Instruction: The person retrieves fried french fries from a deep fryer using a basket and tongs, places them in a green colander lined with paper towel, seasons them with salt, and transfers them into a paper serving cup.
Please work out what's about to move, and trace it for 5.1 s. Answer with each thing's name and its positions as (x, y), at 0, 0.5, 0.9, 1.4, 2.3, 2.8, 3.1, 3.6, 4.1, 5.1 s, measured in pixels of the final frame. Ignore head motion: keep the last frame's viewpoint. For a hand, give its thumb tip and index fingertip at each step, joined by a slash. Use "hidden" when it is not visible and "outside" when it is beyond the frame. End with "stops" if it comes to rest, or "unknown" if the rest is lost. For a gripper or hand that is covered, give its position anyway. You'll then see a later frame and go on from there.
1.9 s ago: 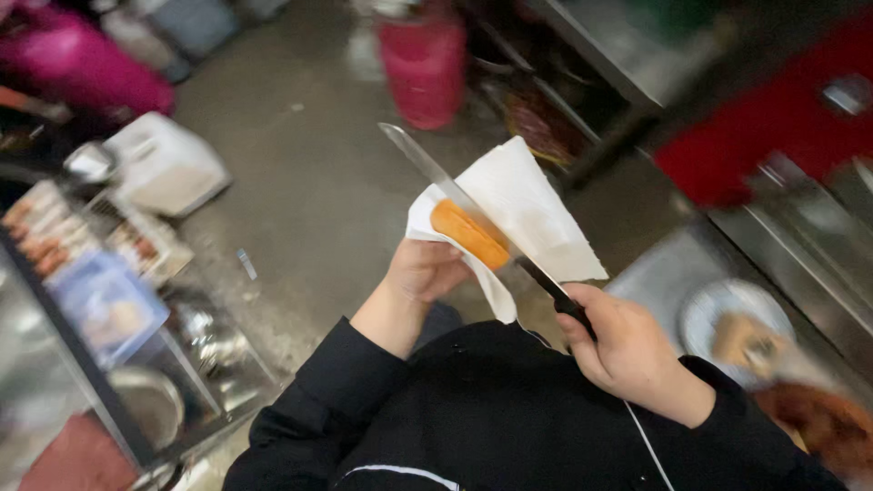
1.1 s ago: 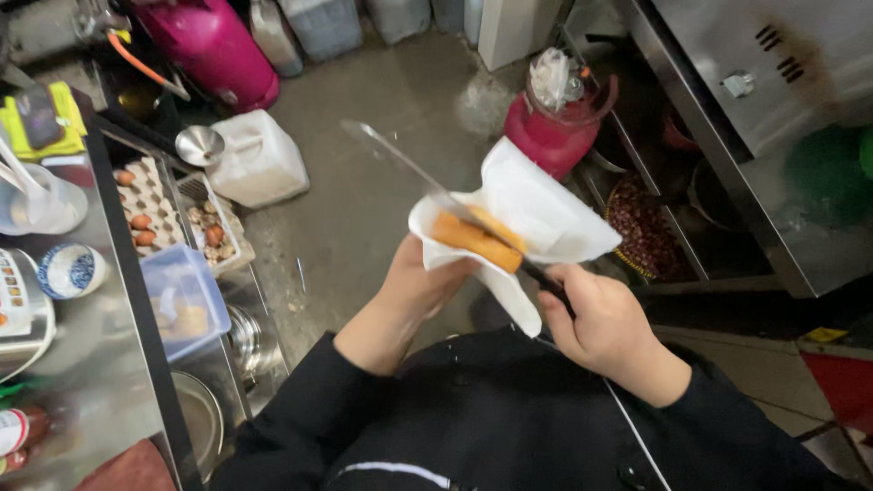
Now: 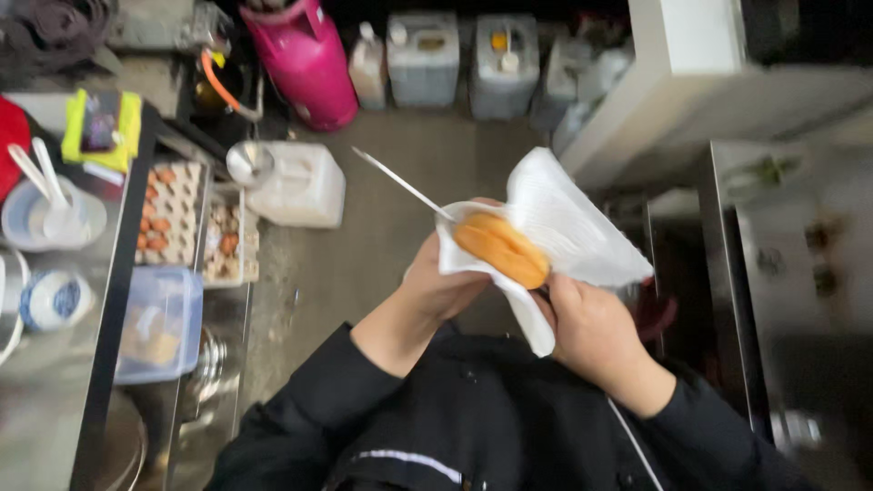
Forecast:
serrated bread knife with black handle: (443, 214) (469, 123) outside outside outside outside outside outside outside outside
sliced golden donut: (499, 248) hidden hidden hidden hidden hidden hidden outside outside outside
white paper napkin: (552, 239) (352, 42) (448, 45) outside outside outside outside outside outside outside
left hand: (484, 273)/(495, 209) (332, 50)/(333, 36) (421, 35)/(437, 37) outside outside outside outside outside outside outside
right hand: (532, 302)/(553, 295) (509, 164)/(516, 161) (475, 53)/(484, 56) outside outside outside outside outside outside outside

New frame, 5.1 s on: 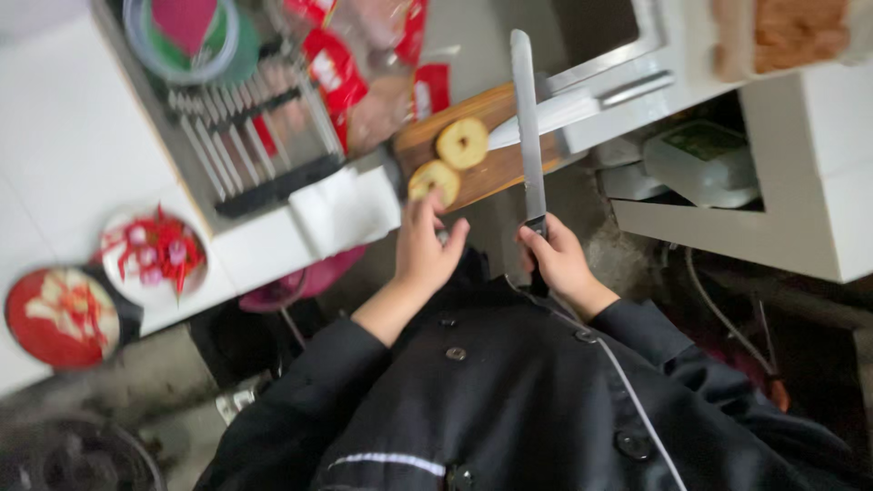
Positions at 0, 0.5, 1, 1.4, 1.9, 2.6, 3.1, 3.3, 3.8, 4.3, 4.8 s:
serrated bread knife with black handle: (531, 153) (822, 369) outside outside outside outside outside outside outside outside outside
sliced golden donut: (449, 164) (478, 183) hidden hidden hidden hidden hidden hidden hidden hidden hidden
left hand: (463, 227)/(443, 198) (588, 327)/(581, 327) outside outside outside outside outside outside outside outside outside
right hand: (521, 229)/(519, 236) (693, 396)/(698, 394) outside outside outside outside outside outside outside outside outside

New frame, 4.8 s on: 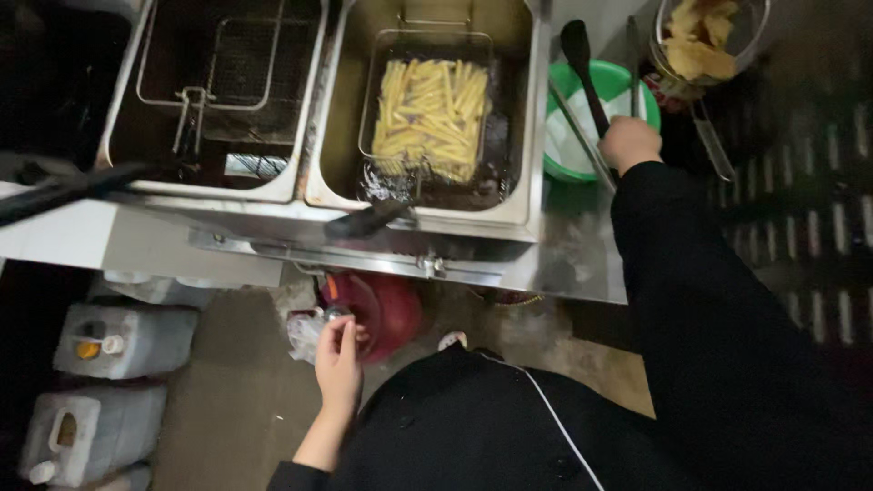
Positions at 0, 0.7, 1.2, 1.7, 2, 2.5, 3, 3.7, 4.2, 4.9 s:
black spatula: (591, 93) (643, 126) (637, 244) hidden hidden hidden (634, 289) stops
metal tongs: (600, 116) (600, 116) (600, 116) (600, 120) (602, 139) (617, 205) (642, 219) (594, 114) (570, 121) (553, 126)
green colander lined with paper towel: (597, 120) (597, 120) (597, 120) (598, 120) (601, 137) (600, 206) (597, 213) stops
wire fryer basket with black handle: (427, 112) (427, 112) (427, 112) (427, 112) (427, 112) (428, 100) (437, 49) (430, 74) (431, 73) (430, 82)
french fries: (430, 117) (430, 117) (430, 117) (430, 117) (430, 117) (431, 110) (441, 42) (432, 70) (427, 73) (427, 77)
left hand: (349, 328)/(354, 322) (353, 297)/(360, 297) (366, 268)/(378, 271) (344, 299)/(345, 268) (347, 282)/(347, 229) (401, 189)/(352, 190) (413, 202)/(341, 221) (416, 231)/(355, 240) (415, 236)/(353, 242) (434, 259)/(366, 239)
right hand: (605, 144)/(614, 134) (626, 192)/(646, 175) (621, 299)/(639, 293) (574, 185)/(599, 150) (597, 207)/(600, 194) (608, 279)/(612, 257) (649, 338)/(668, 305) (636, 218)/(663, 211) (642, 211)/(669, 209) (633, 217)/(655, 216)

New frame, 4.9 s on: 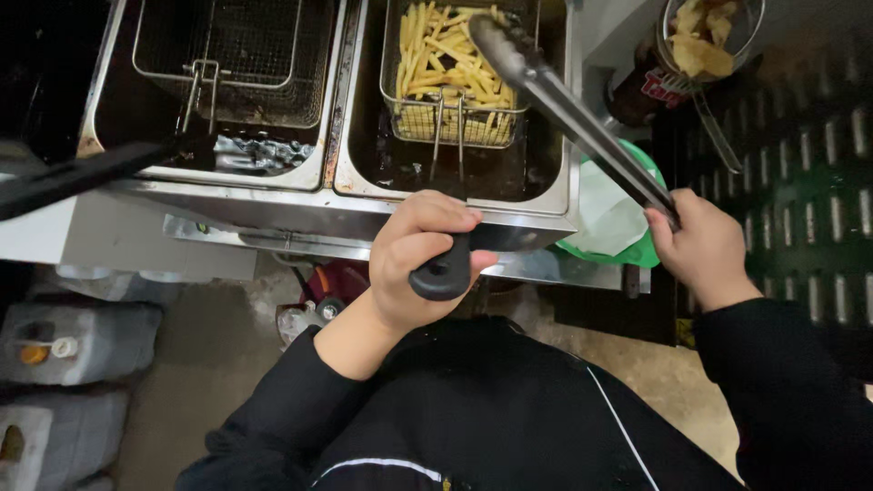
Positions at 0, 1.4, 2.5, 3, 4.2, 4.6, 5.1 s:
metal tongs: (576, 121) (603, 83) (588, 109) (585, 127) (566, 132) (573, 138) (584, 132)
wire fryer basket with black handle: (457, 71) (469, 43) (473, 56) (453, 69) (456, 87) (460, 92) (464, 90)
french fries: (453, 65) (461, 35) (468, 65) (464, 72) (462, 91) (475, 103) (477, 100)
left hand: (505, 259)/(450, 239) (427, 287)/(447, 267) (469, 324)/(482, 291) (488, 338)/(499, 310) (534, 344)/(546, 317) (539, 349)/(552, 325) (531, 332)/(548, 310)
right hand: (653, 213)/(673, 212) (665, 194)/(690, 185) (650, 226)/(671, 211) (652, 238)/(672, 220) (650, 258)/(664, 246) (653, 263)/(669, 254) (650, 249)/(662, 238)

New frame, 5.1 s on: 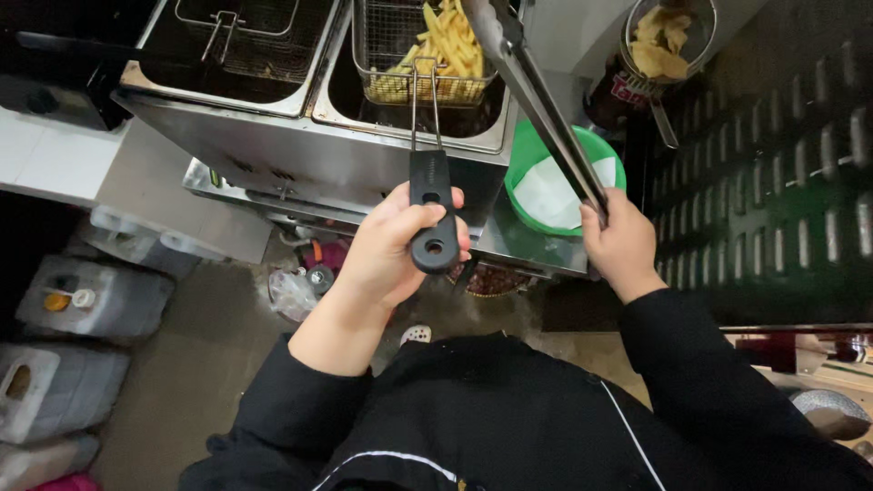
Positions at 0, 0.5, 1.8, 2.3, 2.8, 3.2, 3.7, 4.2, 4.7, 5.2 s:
metal tongs: (543, 109) (703, 98) (669, 209) (653, 226) (648, 224) (647, 230) stops
wire fryer basket with black handle: (426, 48) (504, 38) (595, 134) (592, 150) (573, 152) (573, 159) (575, 152) (578, 152) (580, 151) (585, 146)
french fries: (436, 57) (492, 43) (554, 121) (549, 137) (549, 142) (561, 167) (559, 171) (557, 175) (559, 189) (561, 189)
left hand: (436, 204)/(454, 193) (494, 255)/(498, 212) (545, 228)/(538, 196) (544, 285)/(530, 213) (518, 308)/(510, 248) (514, 312)/(508, 258) (516, 317)/(510, 262) stops
right hand: (583, 198)/(595, 191) (689, 175)/(737, 161) (657, 285)/(677, 297) (639, 306)/(655, 315) (633, 306)/(647, 315) (634, 309)/(646, 316) (632, 306)/(645, 311) (629, 303)/(639, 310) stops

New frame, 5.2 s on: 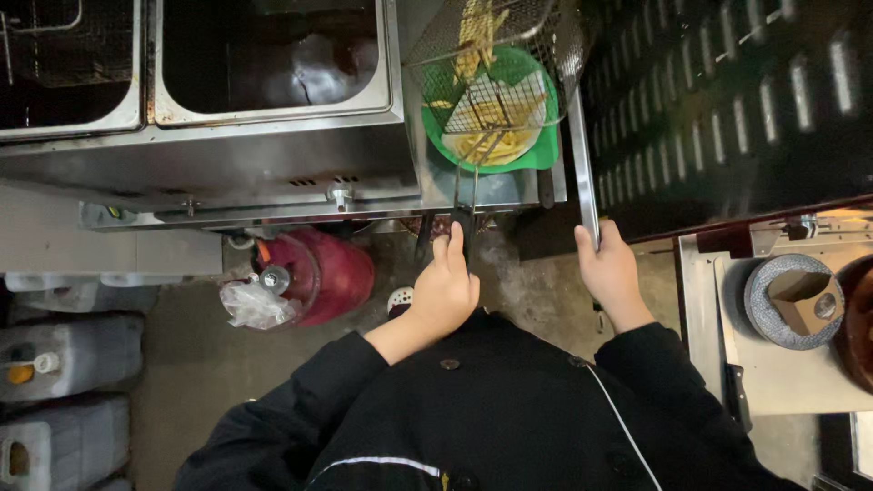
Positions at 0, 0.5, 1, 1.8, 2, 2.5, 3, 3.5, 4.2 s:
metal tongs: (580, 143) (572, 151) (574, 148) (568, 127) (569, 115) (559, 123) (555, 117) (605, 22) outside
wire fryer basket with black handle: (494, 68) (498, 75) (491, 66) (494, 63) (492, 73) (488, 71) (510, 67) outside outside
left hand: (468, 273)/(452, 225) (470, 279)/(458, 233) (471, 265)/(447, 216) (469, 260)/(445, 207) (464, 271)/(444, 220) (460, 270)/(440, 219) (462, 272)/(445, 218) (404, 221)/(376, 154) (256, 131)/(293, 125)
right hand: (579, 228)/(590, 233) (573, 229)/(582, 234) (577, 230)/(586, 239) (571, 197)/(585, 202) (572, 183)/(589, 185) (565, 180)/(578, 184) (569, 184)/(579, 189) (605, 104)/(637, 97) (579, 6)/outside

